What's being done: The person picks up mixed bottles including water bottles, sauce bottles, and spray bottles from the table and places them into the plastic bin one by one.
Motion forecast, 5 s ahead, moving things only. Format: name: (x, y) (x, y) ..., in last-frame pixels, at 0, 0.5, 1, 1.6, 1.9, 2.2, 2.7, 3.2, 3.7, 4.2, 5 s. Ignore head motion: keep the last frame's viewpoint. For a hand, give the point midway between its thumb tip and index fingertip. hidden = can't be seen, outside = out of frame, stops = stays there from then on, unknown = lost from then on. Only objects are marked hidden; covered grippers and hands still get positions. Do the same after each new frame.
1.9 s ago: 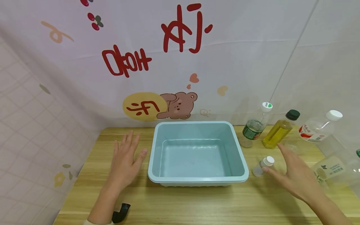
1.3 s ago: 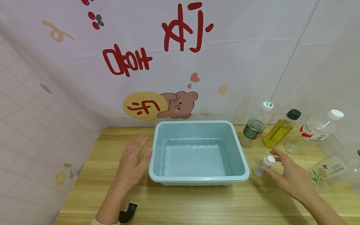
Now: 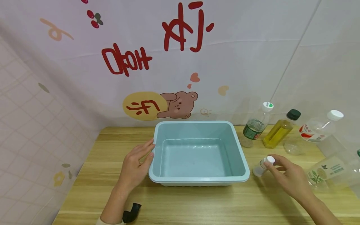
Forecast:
small clear bottle with white cap: (263, 166) (264, 164) (266, 154) (264, 139) (259, 132) (251, 124) (231, 114) (211, 104) (194, 111) (185, 118) (172, 131)
right hand: (268, 161) (269, 159) (272, 150) (270, 134) (265, 124) (257, 116) (236, 103) (215, 93) (194, 101) (184, 110) (169, 127)

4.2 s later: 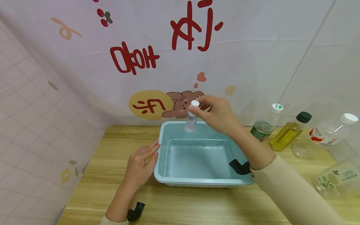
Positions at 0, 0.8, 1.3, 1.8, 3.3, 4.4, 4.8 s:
small clear bottle with white cap: (192, 117) (178, 130) (179, 138) (180, 145) stops
right hand: (191, 109) (175, 126) (178, 136) (179, 144) (182, 124) (225, 125) (244, 119)

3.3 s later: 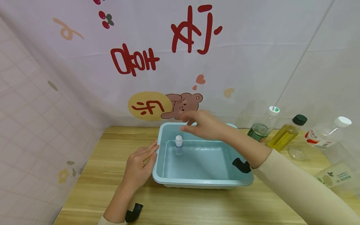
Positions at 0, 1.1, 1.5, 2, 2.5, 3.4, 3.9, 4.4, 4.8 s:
clear water bottle with green label: (261, 129) (261, 129) (261, 129) (261, 129) (261, 129) (262, 129) (264, 129) (270, 125) (270, 121)
right hand: (181, 126) (224, 126) (242, 121) (262, 113) (271, 108) (271, 112) (274, 111) (282, 105) (281, 100)

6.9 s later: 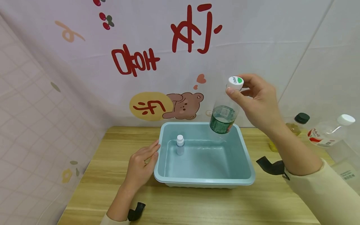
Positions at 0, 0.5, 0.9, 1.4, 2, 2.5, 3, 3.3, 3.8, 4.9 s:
clear water bottle with green label: (224, 113) (214, 122) (207, 127) (201, 134) (200, 140) stops
right hand: (231, 85) (214, 97) (205, 108) (201, 119) (199, 127) (199, 125) (203, 122) (207, 121) (227, 117) (290, 110)

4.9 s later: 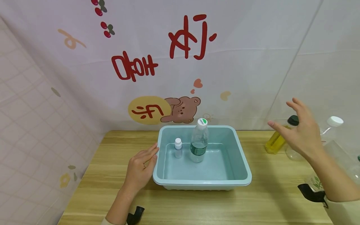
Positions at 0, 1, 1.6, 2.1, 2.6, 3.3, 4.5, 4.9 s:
yellow bottle with dark green cap: (280, 137) (280, 137) (279, 136) (278, 135) (278, 136) (280, 133) (276, 122) (270, 118)
right hand: (282, 112) (293, 116) (293, 120) (291, 121) (291, 122) (294, 120) (296, 103) (292, 98)

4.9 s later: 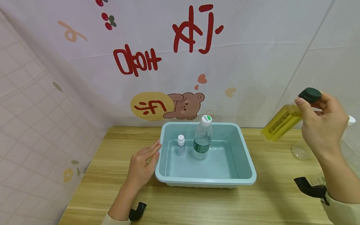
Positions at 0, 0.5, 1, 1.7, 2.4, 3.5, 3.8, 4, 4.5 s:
yellow bottle with dark green cap: (287, 117) (279, 112) (266, 108) (241, 119) (232, 131) (223, 141) stops
right hand: (303, 95) (296, 86) (279, 83) (248, 98) (235, 116) (225, 128) stops

